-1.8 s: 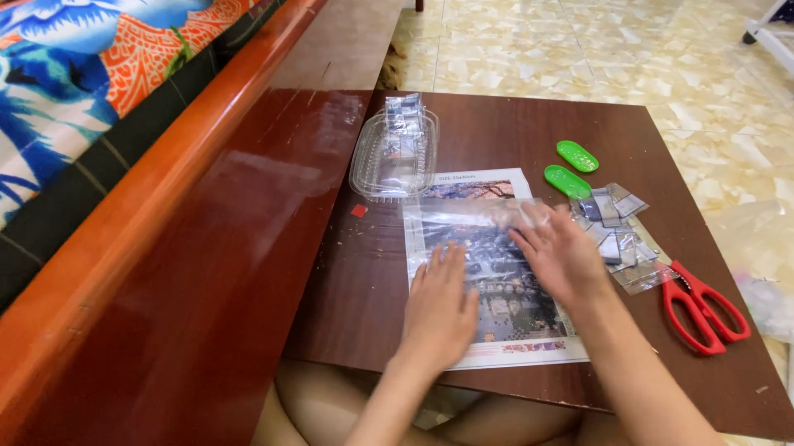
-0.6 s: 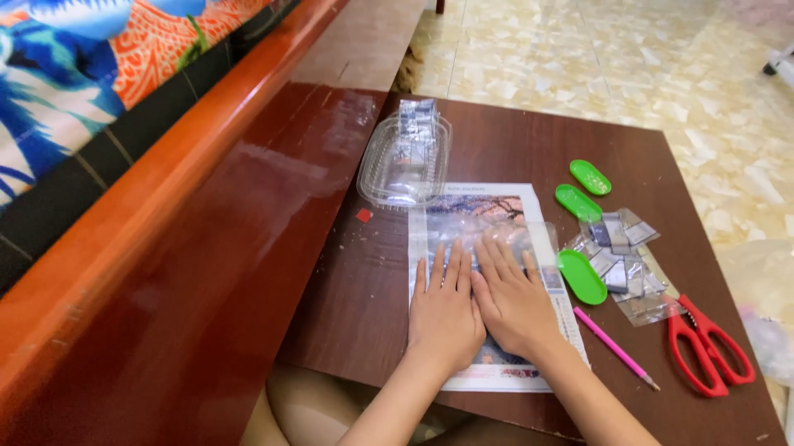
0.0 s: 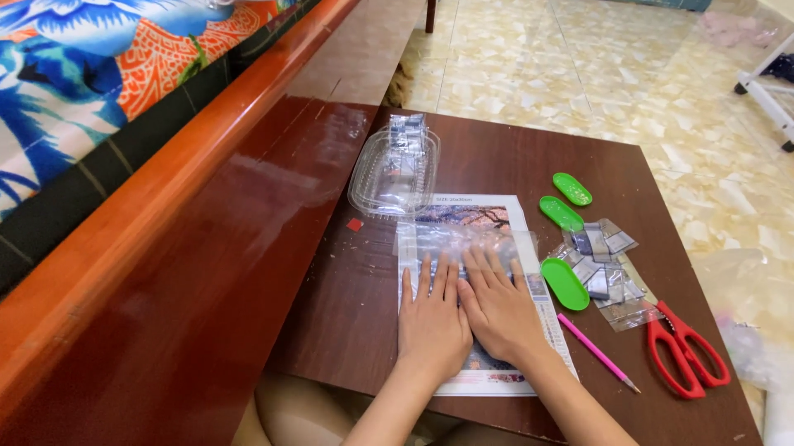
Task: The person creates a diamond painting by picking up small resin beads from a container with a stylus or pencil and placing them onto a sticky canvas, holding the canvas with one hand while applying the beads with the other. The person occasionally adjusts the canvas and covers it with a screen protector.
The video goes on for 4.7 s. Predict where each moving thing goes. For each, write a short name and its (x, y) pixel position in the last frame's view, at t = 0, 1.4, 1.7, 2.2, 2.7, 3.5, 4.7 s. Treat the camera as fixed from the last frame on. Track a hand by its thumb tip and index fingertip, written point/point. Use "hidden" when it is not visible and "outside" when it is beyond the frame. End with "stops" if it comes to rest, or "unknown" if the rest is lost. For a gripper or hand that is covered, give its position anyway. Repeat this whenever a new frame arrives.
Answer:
left hand: (464, 304)/(450, 264) (472, 303)/(447, 259) (472, 302)/(449, 259) (460, 294)/(452, 259) (443, 238)/(427, 214) (421, 263)/(416, 235) (413, 260)/(393, 255)
right hand: (461, 288)/(468, 254) (456, 241)/(466, 211) (455, 233)/(472, 203) (452, 231)/(468, 208) (447, 228)/(460, 206) (468, 233)/(460, 224) (617, 312)/(598, 307)

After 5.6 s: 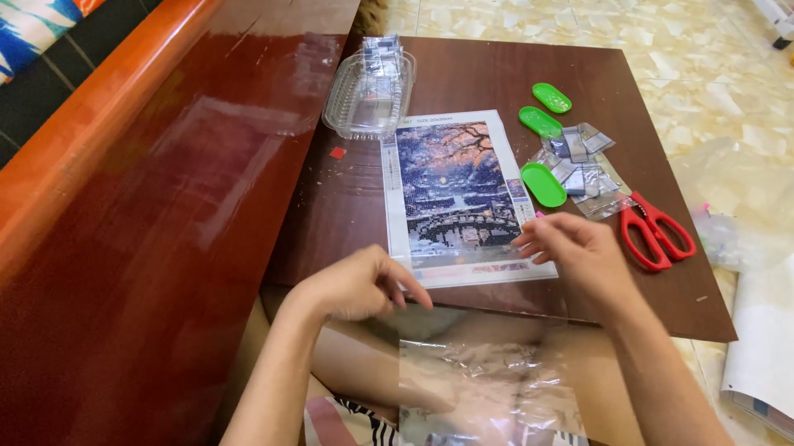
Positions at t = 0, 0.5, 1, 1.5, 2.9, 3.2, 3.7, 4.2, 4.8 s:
green oval bead tray: (543, 185) (543, 185) (543, 185) (544, 168) (525, 167) (518, 170) stops
left hand: (386, 316)/(423, 301) (393, 219)/(392, 194) (393, 208)/(393, 169) (389, 212)/(395, 171) (391, 150)/(389, 143) (422, 152)/(422, 144) (468, 167)/(469, 161) (476, 169)/(474, 163) (459, 174)/(458, 167)
right hand: (541, 223)/(526, 229) (541, 210)/(535, 208) (545, 200)/(554, 184) (538, 183)/(553, 163) (518, 170)/(540, 159) (582, 166)/(594, 159) (551, 170)/(572, 156) (621, 161)/(621, 163) (606, 177)/(614, 174)

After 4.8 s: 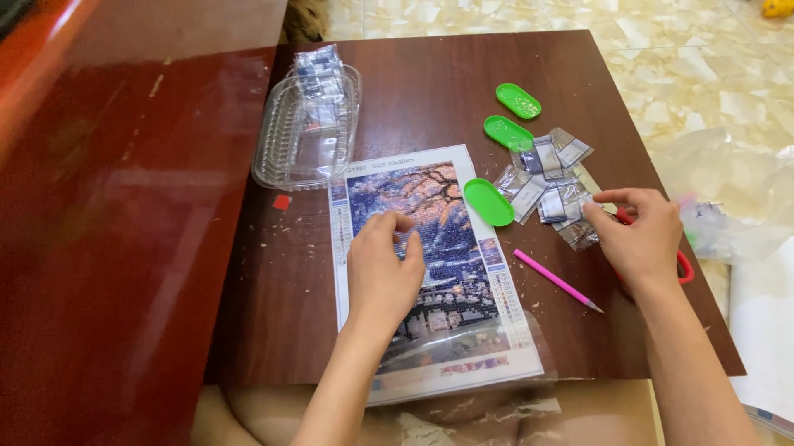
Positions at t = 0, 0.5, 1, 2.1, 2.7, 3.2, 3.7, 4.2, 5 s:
small bag of dark beads: (521, 192) (524, 193) (560, 178) (523, 188) (512, 173) (512, 174) (511, 179) (512, 179) (535, 172)
left hand: (411, 240)/(410, 230) (389, 262)/(386, 253) (402, 256)/(399, 244) (460, 195)/(467, 170) (485, 185)/(485, 177) (488, 188)/(487, 183) (483, 189)/(483, 183) (483, 192)/(483, 186) (524, 162)/(537, 157)
right hand: (588, 210)/(597, 204) (522, 211)/(552, 188) (581, 174)/(593, 169) (527, 184)/(529, 189) (505, 184)/(522, 173) (504, 190)/(517, 171) (503, 196)/(511, 178) (508, 191)/(516, 175) (552, 170)/(538, 182)

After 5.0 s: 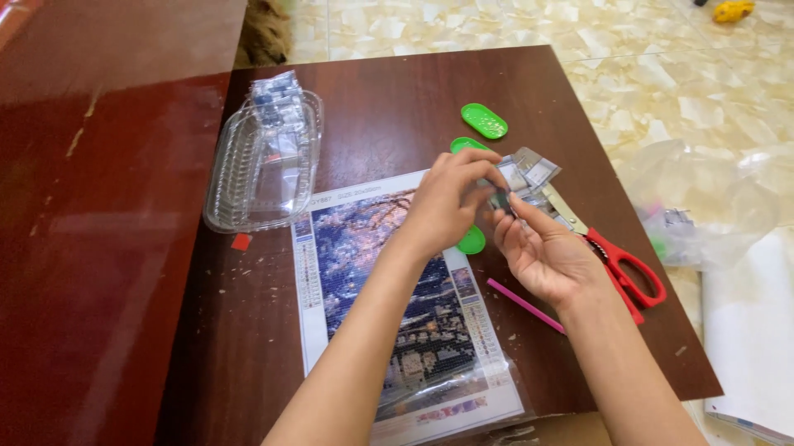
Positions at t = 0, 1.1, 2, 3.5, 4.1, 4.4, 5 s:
green oval bead tray: (465, 233) (465, 233) (444, 231) (446, 225) (460, 228) (461, 229) (366, 245)
pink stylus pen: (530, 308) (515, 233) (482, 230) (501, 211) (548, 210) (556, 212) (463, 203)
small bag of dark beads: (501, 198) (478, 208) stops
left hand: (489, 193)/(500, 188) (394, 238)/(426, 205) (329, 244)/(338, 230) (323, 256)/(316, 239) (444, 253)/(464, 206) (448, 248)/(465, 202) (381, 263)/(365, 224)
right hand: (518, 199)/(505, 211) (486, 223)/(484, 232) (434, 252)/(452, 226) (469, 210)/(470, 224) (524, 191)/(508, 209) (534, 190)/(517, 205) (430, 198)/(432, 214)

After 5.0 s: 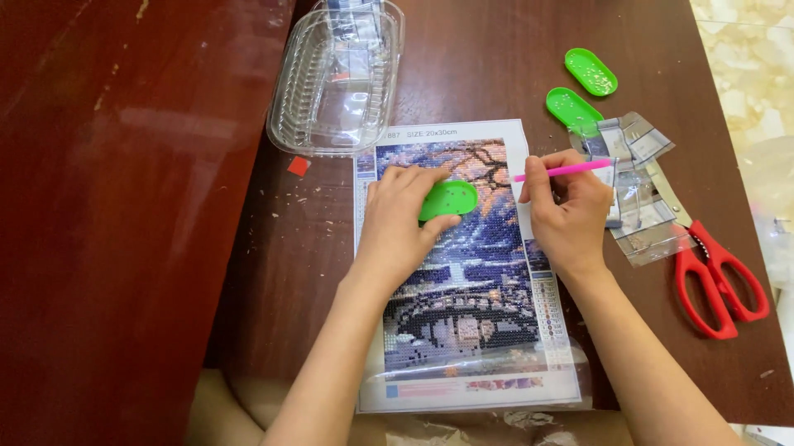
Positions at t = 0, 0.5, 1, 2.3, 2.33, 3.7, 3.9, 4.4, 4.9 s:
green oval bead tray: (445, 199) (449, 199) (451, 199) (462, 203) stops
pink stylus pen: (560, 171) (544, 170) (599, 168) (577, 172) (576, 170) (527, 183) (525, 183) (576, 173) (566, 175)
left hand: (458, 223)/(449, 176) (459, 221)/(454, 180) (457, 223)/(445, 175) (471, 230)/(447, 177) stops
right hand: (533, 159)/(530, 178) (514, 160)/(518, 179) (575, 152)/(560, 172) (554, 154)/(544, 177) (550, 154)/(541, 178) (495, 168)/(493, 193) (495, 168)/(492, 193) (548, 157)/(537, 177) (540, 159)/(533, 178)

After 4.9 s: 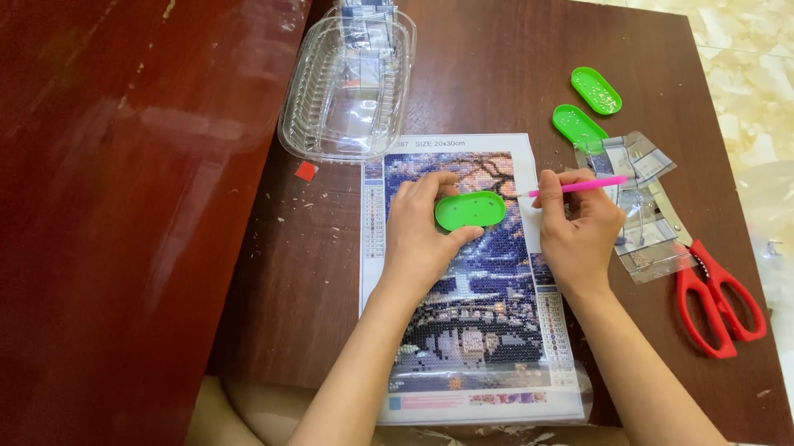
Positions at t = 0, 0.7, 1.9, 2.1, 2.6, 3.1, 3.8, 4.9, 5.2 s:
green oval bead tray: (469, 211) (468, 212) (339, 212) (339, 213) (338, 216) (332, 218) stops
pink stylus pen: (573, 187) (576, 183) (536, 221) (535, 223) (535, 227) stops
left hand: (478, 239)/(456, 187) (478, 239)/(456, 187) (361, 227)/(323, 197) (358, 227)/(321, 199) (360, 228)/(322, 198) (419, 231)/(410, 202) (455, 231)/(434, 208) (501, 208)/(447, 189) (473, 197)/(437, 167)
right hand: (549, 170)/(540, 188) (544, 170)/(538, 189) (516, 197)/(507, 192) (515, 197)/(507, 193) (511, 204)/(503, 198) (509, 207)/(499, 196) (513, 208)/(504, 202) stops

